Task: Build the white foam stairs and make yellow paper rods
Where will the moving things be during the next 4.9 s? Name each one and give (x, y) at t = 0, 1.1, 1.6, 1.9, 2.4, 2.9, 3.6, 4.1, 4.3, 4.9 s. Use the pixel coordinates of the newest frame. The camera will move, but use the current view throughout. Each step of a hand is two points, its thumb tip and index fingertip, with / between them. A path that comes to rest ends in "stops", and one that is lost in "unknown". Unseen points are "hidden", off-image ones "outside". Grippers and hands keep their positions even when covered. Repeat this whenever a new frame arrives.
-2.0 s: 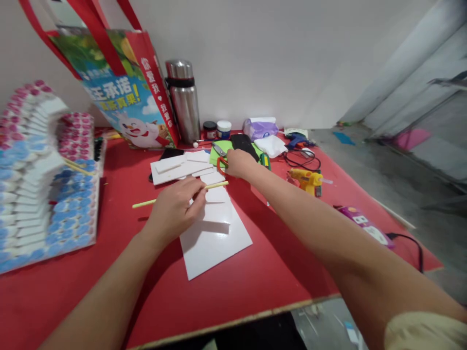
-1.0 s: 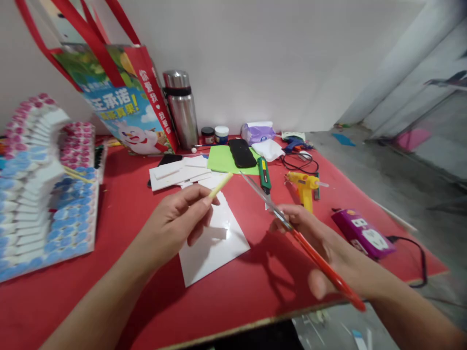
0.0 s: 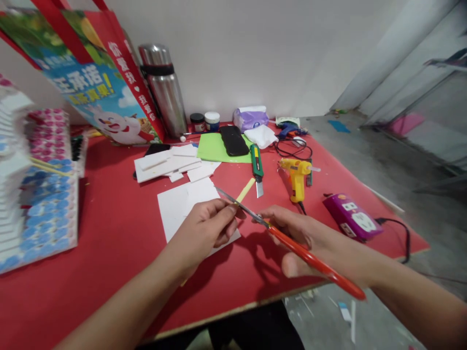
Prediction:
scissors with red and yellow handles: (286, 240) (294, 242) (270, 208) (253, 204) (257, 203) stops
long yellow paper rod: (225, 221) (222, 271) (169, 200) (145, 199) (158, 204) stops
short yellow paper rod: hidden (217, 180) (217, 180) (217, 180) (210, 176) (210, 189) (208, 221) (214, 222) (216, 226) (210, 225)
left hand: (240, 205)/(240, 221) (251, 217)/(256, 230) (202, 190)/(198, 199) (181, 177)/(178, 183) (184, 186)/(185, 190) (177, 175)/(184, 175) (208, 225)/(210, 224) (208, 228)/(206, 228) (211, 234)/(212, 229) (209, 231)/(216, 228)
right hand: (271, 273)/(255, 231) (275, 251)/(292, 256) (262, 208)/(269, 208) (252, 203)/(259, 201) (218, 175)/(221, 176) unknown

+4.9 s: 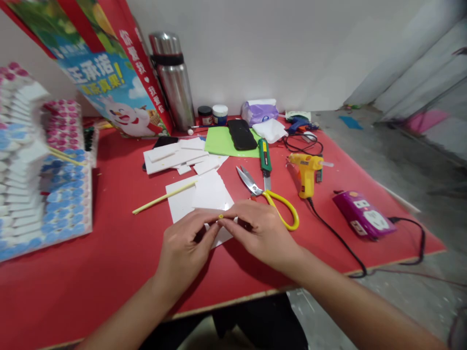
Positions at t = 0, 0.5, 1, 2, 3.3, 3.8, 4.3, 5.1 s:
left hand: (218, 223)/(225, 220) (215, 217)/(218, 217) (215, 218)/(217, 217) (216, 217)/(218, 216) (213, 219)/(214, 219) stops
right hand: (224, 219)/(220, 222) (232, 201)/(225, 202) (232, 201)/(225, 203) (235, 197)/(228, 199) (250, 182)/(244, 181) stops

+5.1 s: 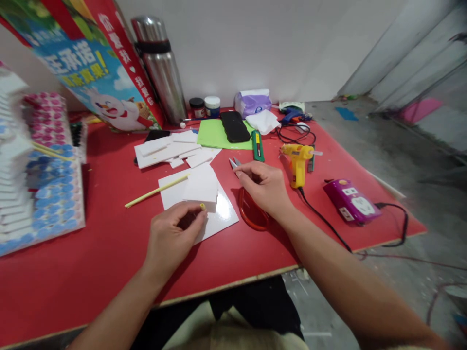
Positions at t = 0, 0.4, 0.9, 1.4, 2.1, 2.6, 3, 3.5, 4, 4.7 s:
long yellow paper rod: (157, 192) (157, 192) (157, 192) (157, 190) (146, 178) (143, 171) (142, 169) (166, 165) (169, 177) (166, 179)
short yellow paper rod: (203, 207) (201, 211) (191, 207) (179, 178) (164, 165) (159, 162) (156, 159) (195, 153) (199, 169) (200, 174)
left hand: (204, 213)/(204, 212) (203, 213)/(201, 214) (187, 207)/(187, 203) (185, 177)/(177, 181) (164, 168)/(161, 163) (162, 167)/(159, 160) (158, 165)/(156, 159) (198, 151)/(198, 162) (198, 170)/(203, 176) (195, 177)/(204, 177)
right hand: (239, 173)/(234, 173) (240, 172)/(235, 173) (243, 172)/(236, 172) (243, 172)/(237, 171) (238, 178)/(231, 180) (242, 176)/(236, 184) (241, 177)/(234, 183) (209, 162)/(206, 154) (200, 173)/(200, 164) (201, 177)/(203, 176)

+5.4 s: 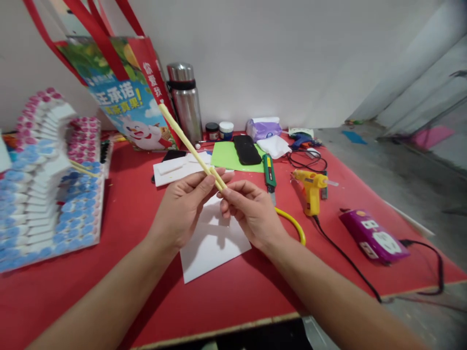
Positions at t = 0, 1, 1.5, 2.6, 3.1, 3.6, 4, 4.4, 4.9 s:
scissors with red and yellow handles: (276, 217) (276, 217) (276, 217) (311, 219) (304, 258) (297, 256) (294, 256) (301, 260) (300, 252)
long yellow paper rod: (192, 149) (203, 168) (199, 161) (239, 196) (250, 206) (251, 209) (251, 210) (255, 218) (255, 213)
short yellow paper rod: (218, 178) (213, 194) (208, 194) (235, 231) (244, 245) (245, 246) (244, 248) (251, 252) (252, 245)
left hand: (219, 175)/(225, 172) (219, 188)/(221, 188) (214, 189)/(215, 187) (244, 228)/(246, 232) (254, 243)/(256, 245) (255, 244)/(259, 248) (256, 245)/(260, 247) (261, 246)/(264, 251) (263, 239)/(264, 246)
right hand: (223, 189)/(227, 192) (214, 208)/(225, 195) (226, 216)/(236, 200) (301, 232)/(289, 217) (293, 287)/(268, 247) (281, 280)/(265, 244) (277, 285)/(265, 253) (287, 285)/(273, 264) (286, 271)/(271, 255)

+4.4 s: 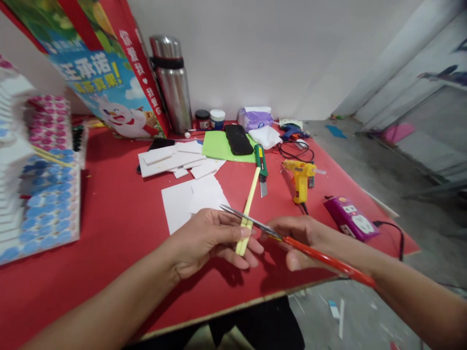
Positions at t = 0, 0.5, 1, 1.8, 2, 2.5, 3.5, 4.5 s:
scissors with red and yellow handles: (293, 243) (295, 236) (293, 217) (256, 197) stops
long yellow paper rod: (249, 206) (248, 202) (189, 183) (189, 183) (189, 183) (189, 183) (165, 178) (154, 179)
short yellow paper rod: (246, 238) (247, 232) (248, 237) (208, 185) (188, 169) (160, 166) (160, 174) hidden
short yellow paper rod: hidden hidden (242, 234) (199, 185) (179, 170) (157, 167) (158, 177) hidden
white foam board with stairs: (194, 209) (194, 209) (194, 209) (194, 209) (194, 209) (194, 209) (194, 209) (183, 246)
left hand: (256, 232)/(258, 237) (258, 226)/(258, 232) (257, 229)/(255, 232) (216, 181)/(209, 183) (194, 163)/(190, 167) (169, 171)/(166, 177) (169, 183)/(164, 181) unknown
right hand: (281, 266)/(266, 248) (280, 254)/(264, 241) (268, 221)/(266, 216) (238, 176)/(240, 178) (228, 149)/(222, 151) (241, 160)/(237, 163) (241, 162)/(236, 167) (234, 219)/(231, 220)

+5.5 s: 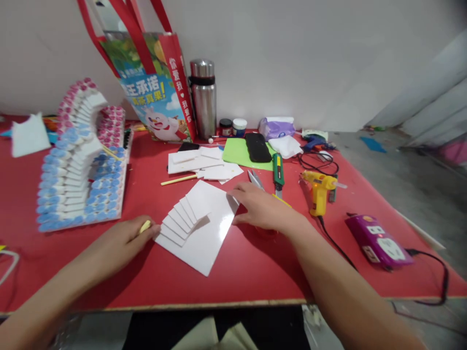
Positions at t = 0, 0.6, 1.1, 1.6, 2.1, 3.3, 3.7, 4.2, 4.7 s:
short yellow paper rod: (145, 227) (162, 186) (192, 185) (185, 185) stops
short yellow paper rod: (144, 228) (160, 187) (190, 186) (181, 184) stops
white foam board with stairs: (198, 224) (218, 220) stops
stack of white foam pieces: (193, 160) (193, 160) (193, 160) (193, 160) (199, 159) (238, 152) (238, 152) stops
left hand: (161, 227)/(148, 240) (181, 188)/(166, 202) (195, 186)/(190, 192) (175, 168)/(176, 169) (187, 174)/(182, 144) (223, 166)/(226, 139) (222, 163)/(221, 139) (176, 166)/(185, 149) (164, 160)/(169, 148)
right hand: (234, 220)/(232, 206) (257, 182)/(245, 174) (254, 179)/(247, 179) (254, 178)/(246, 180) (253, 178)/(245, 179) (270, 167)/(262, 167) (268, 168)/(261, 169) (263, 171)/(256, 171) (261, 174)/(253, 173)

